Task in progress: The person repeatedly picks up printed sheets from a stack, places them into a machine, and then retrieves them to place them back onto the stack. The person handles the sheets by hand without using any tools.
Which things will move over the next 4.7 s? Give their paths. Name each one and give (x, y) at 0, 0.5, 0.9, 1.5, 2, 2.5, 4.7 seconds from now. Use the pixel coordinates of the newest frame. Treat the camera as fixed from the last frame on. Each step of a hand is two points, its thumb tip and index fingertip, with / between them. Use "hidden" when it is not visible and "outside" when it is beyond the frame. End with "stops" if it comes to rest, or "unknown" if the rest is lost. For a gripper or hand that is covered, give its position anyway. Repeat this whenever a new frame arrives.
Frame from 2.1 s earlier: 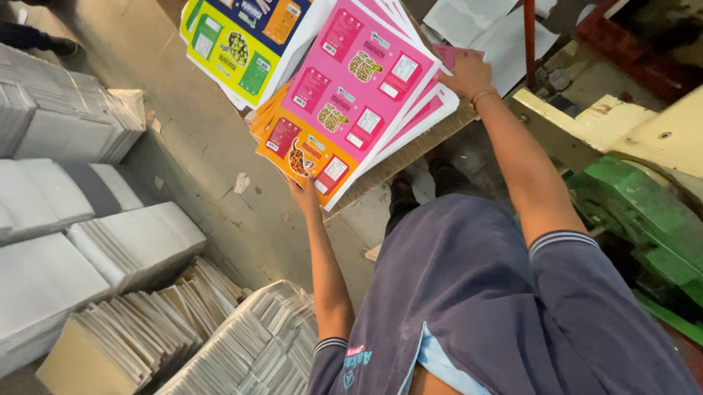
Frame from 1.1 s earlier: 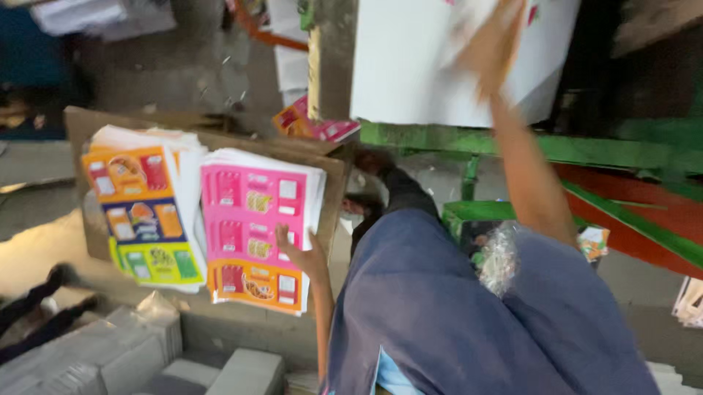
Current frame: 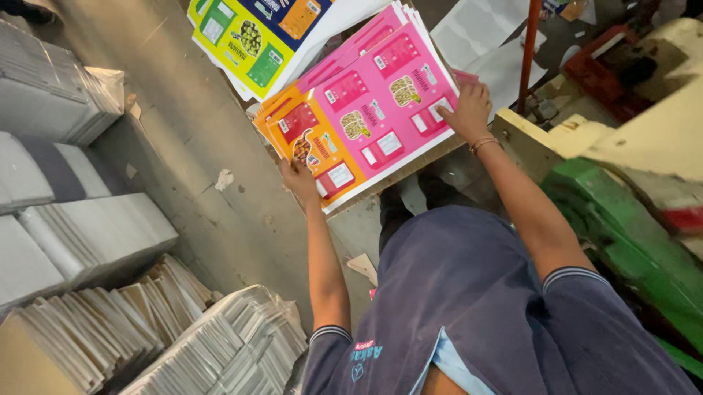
pink and orange printed sheet: hidden hidden hidden outside (648, 27) (381, 38) (398, 130)
left hand: (292, 150)/(284, 144) (364, 199)/(326, 162) (347, 189)/(349, 160) (486, 178)/(494, 139) (400, 183)/(387, 157) (340, 149)/(354, 134) (345, 270)/(344, 248)
right hand: (429, 106)/(458, 69) (423, 140)/(447, 87) (469, 188)/(473, 148) (685, 128)/outside (663, 81)/(677, 85) (484, 163)/(470, 154) outside

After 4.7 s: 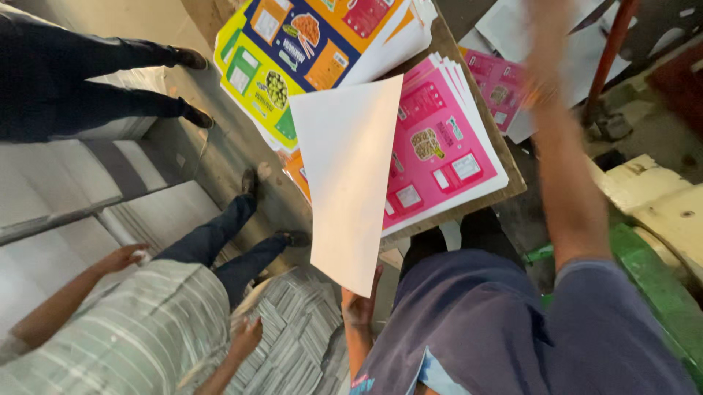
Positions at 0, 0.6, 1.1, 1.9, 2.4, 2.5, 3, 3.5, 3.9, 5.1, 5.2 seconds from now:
stack of pink and orange printed sheets: (412, 148) (412, 148) (412, 148) (412, 148) (412, 148) (412, 148) (404, 151) (393, 155) (393, 150) (410, 154) (404, 152)
pink and orange printed sheet: (349, 176) (378, 171) (378, 171) (378, 171) hidden hidden hidden hidden hidden hidden hidden
pink and orange printed sheet: hidden (274, 156) (388, 129) (463, 201) (392, 146) (395, 147) (404, 151) (396, 162) (397, 160) (410, 160) (404, 157)
left hand: (358, 284)/(361, 258) (351, 256)/(361, 247) (372, 239)/(345, 225) (349, 255)/(347, 244) (325, 180)/(313, 173) (326, 180)/(303, 179) (427, 101)/(393, 52) (301, 162)/(291, 163) (322, 248)/(324, 246) (349, 247)/(333, 243) (350, 226)/(338, 222)
right hand: (530, 2)/outside (337, 187)/(315, 171) (414, 170)/(408, 162) (525, 208)/(501, 178) (432, 114)/(444, 82) (448, 117)/(469, 82) (451, 179)/(441, 178) (443, 87)/(466, 54) (442, 84)/(460, 46) (500, 107)/(530, 89) (497, 155)/(523, 127)

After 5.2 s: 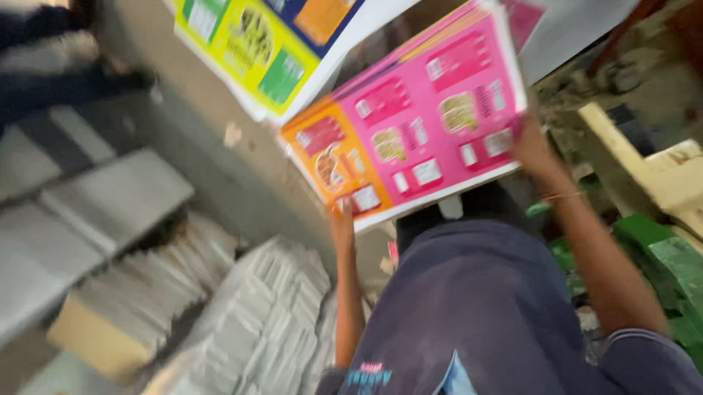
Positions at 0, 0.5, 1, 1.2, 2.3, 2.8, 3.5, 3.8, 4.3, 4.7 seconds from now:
pink and orange printed sheet: hidden hidden hidden (649, 151) (412, 125) (424, 137) (424, 137) (424, 137) hidden hidden
pink and orange printed sheet: hidden hidden hidden hidden hidden hidden (631, 195) (513, 147) (408, 102) (400, 113)
left hand: (342, 205)/(327, 199) (341, 207)/(324, 200) (534, 207)/(541, 182) (567, 228)/(595, 208) (332, 168)/(318, 165) (481, 170)/(475, 157) (515, 263)/(517, 241) (367, 224)/(361, 213) (336, 170)/(331, 164) (352, 175)/(312, 167)
right hand: (506, 126)/(534, 94) (502, 129)/(507, 118) unknown

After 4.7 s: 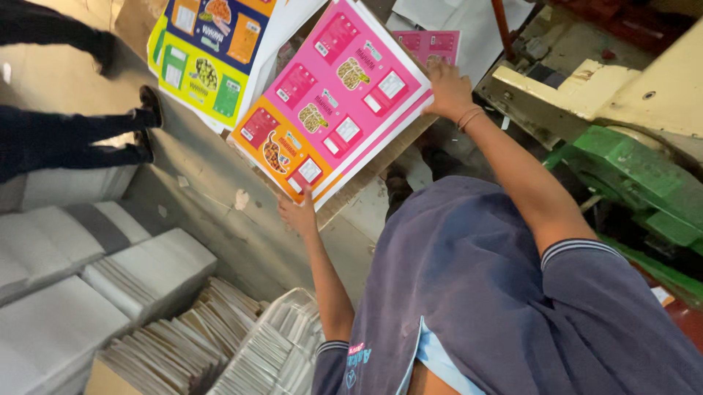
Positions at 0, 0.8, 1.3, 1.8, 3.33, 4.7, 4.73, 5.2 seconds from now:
pink and orange printed sheet: hidden hidden (415, 81) (337, 106) (339, 118) hidden hidden hidden
pink and orange printed sheet: hidden hidden hidden hidden outside (331, 108) (329, 109) (318, 102)
left hand: (313, 179)/(278, 180) (355, 186)/(332, 170) (366, 196)/(354, 180) (327, 184)/(317, 178) (405, 175)/(400, 151) (313, 193)/(299, 194) (313, 195)/(298, 196) (389, 166)/(378, 150)

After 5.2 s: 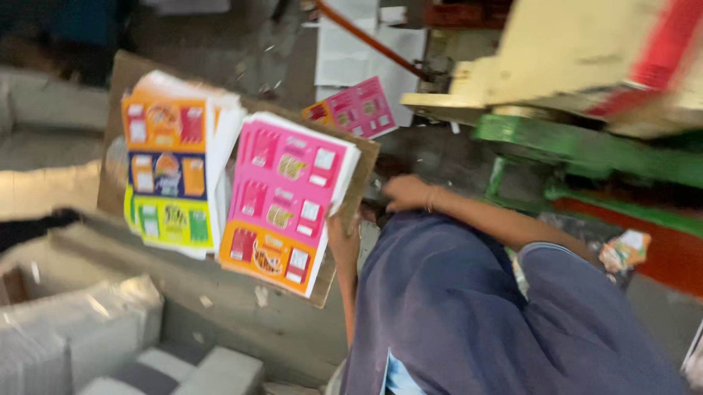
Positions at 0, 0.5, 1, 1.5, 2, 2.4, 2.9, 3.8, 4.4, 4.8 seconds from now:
pink and orange printed sheet: hidden (603, 10) (323, 158) (309, 185) (278, 198) (281, 200) (279, 205) hidden hidden hidden
pink and orange printed sheet: hidden hidden hidden hidden hidden hidden (588, 10) (267, 199) (271, 202) (278, 200)
left hand: (352, 221)/(338, 212) (386, 195)/(381, 181) (314, 261)/(309, 252) (291, 264)/(287, 261) (289, 270)/(288, 273) (275, 270)/(280, 275) (330, 211)/(319, 203) (271, 259)/(265, 260) (326, 256)/(282, 272) (320, 275)/(281, 275)
right hand: (377, 212)/(375, 193) outside (346, 242)/(338, 234) (335, 139)/(352, 100) (325, 131)/(324, 121) (329, 150)/(322, 128) outside (316, 135)/(323, 106) (344, 171)/(321, 131) (350, 166)/(342, 134)

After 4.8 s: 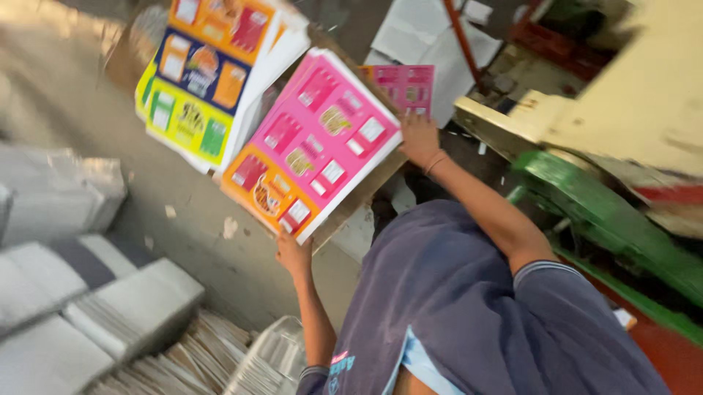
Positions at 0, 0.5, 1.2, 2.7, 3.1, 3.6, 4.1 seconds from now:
pink and orange printed sheet: hidden outside (566, 171) (305, 151) (302, 154) (310, 150) (310, 150)
left hand: (313, 235)/(277, 221) (357, 185)/(334, 163) (333, 236)/(310, 222) (293, 231)/(288, 238) (269, 197)/(262, 199) (318, 93)/(284, 71) (334, 78)/(292, 48)
right hand: (393, 144)/(400, 109) (676, 54)/outside (424, 242)/(435, 230) (392, 150)/(389, 110) (344, 104)/(364, 75) (389, 171)/(393, 174) (371, 141)/(369, 149)

